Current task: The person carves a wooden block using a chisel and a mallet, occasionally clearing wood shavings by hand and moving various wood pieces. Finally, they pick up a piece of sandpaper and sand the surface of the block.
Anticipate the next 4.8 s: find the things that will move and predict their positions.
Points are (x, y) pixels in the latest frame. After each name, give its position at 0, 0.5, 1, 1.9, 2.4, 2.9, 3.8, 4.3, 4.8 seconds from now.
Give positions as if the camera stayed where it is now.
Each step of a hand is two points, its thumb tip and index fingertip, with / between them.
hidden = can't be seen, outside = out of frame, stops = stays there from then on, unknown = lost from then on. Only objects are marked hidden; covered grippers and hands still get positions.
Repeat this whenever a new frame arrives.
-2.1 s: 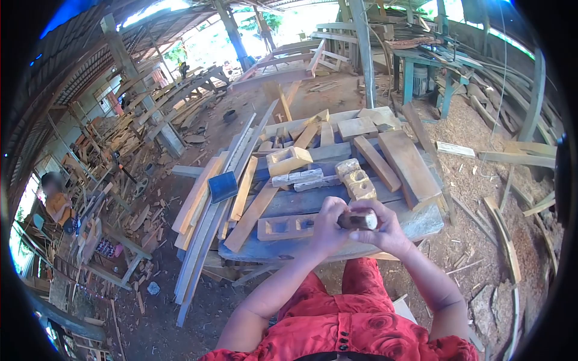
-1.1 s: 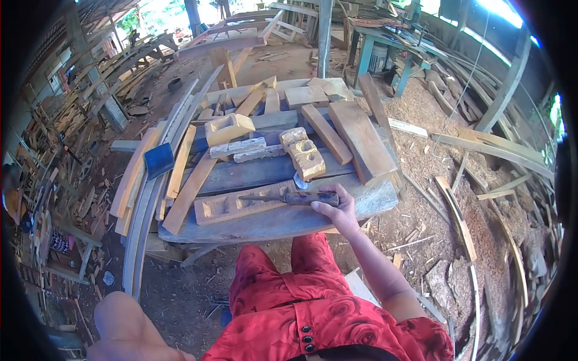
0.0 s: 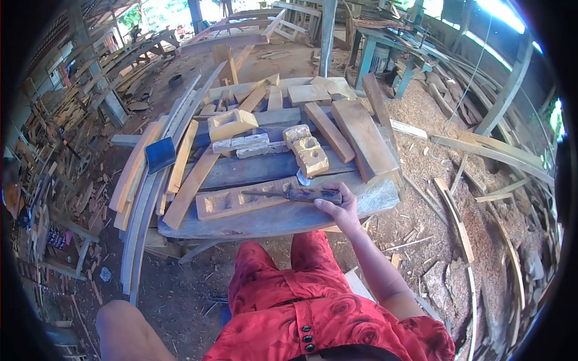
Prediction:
wooden-handled chisel: (296, 194) (296, 195) (299, 193) (304, 191) (310, 178) (311, 177) (313, 184) (309, 184) (306, 183)
long wooden block with square carved holes: (246, 199) (246, 199) (246, 199) (246, 199) (249, 198) (232, 206) (215, 212) (221, 218) (247, 204)

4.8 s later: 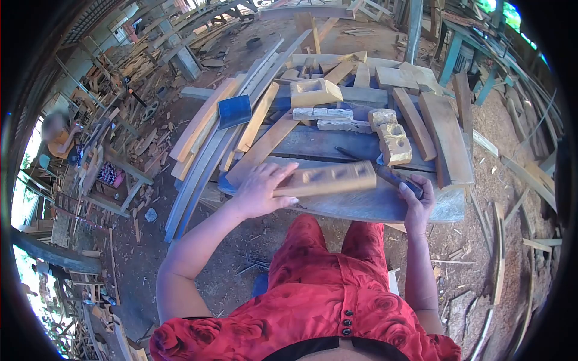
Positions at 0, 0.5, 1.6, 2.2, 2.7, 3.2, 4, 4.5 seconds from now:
wooden-handled chisel: (383, 171) (380, 169) (411, 135) stops
long wooden block with square carved holes: (321, 180) (327, 176) (327, 175) (320, 167) (315, 135) (343, 112) (373, 101) (373, 101)
left hand: (293, 201)/(293, 165) (300, 187)/(306, 155) (312, 189)/(303, 152) (306, 184)/(292, 150) (293, 135)/(319, 149) (344, 117)/(341, 125) (384, 140)/(375, 109) (453, 342)/(484, 305)
right hand: (402, 185)/(410, 177) (398, 188)/(407, 178) (413, 141)/(417, 132) (384, 164)/(405, 139) (391, 162)/(409, 140) (388, 165)/(408, 141) (389, 163)/(408, 143) (421, 123)/(435, 110)

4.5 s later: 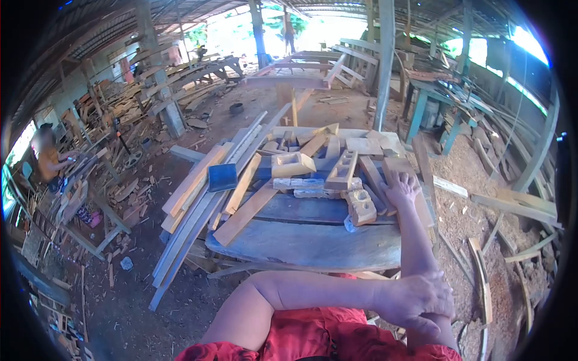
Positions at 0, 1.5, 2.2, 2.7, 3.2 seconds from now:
left hand: (428, 338)/(451, 307) (445, 285)/(434, 271) (437, 276)/(428, 263) (307, 221)/(307, 204) (219, 186)/(220, 181)

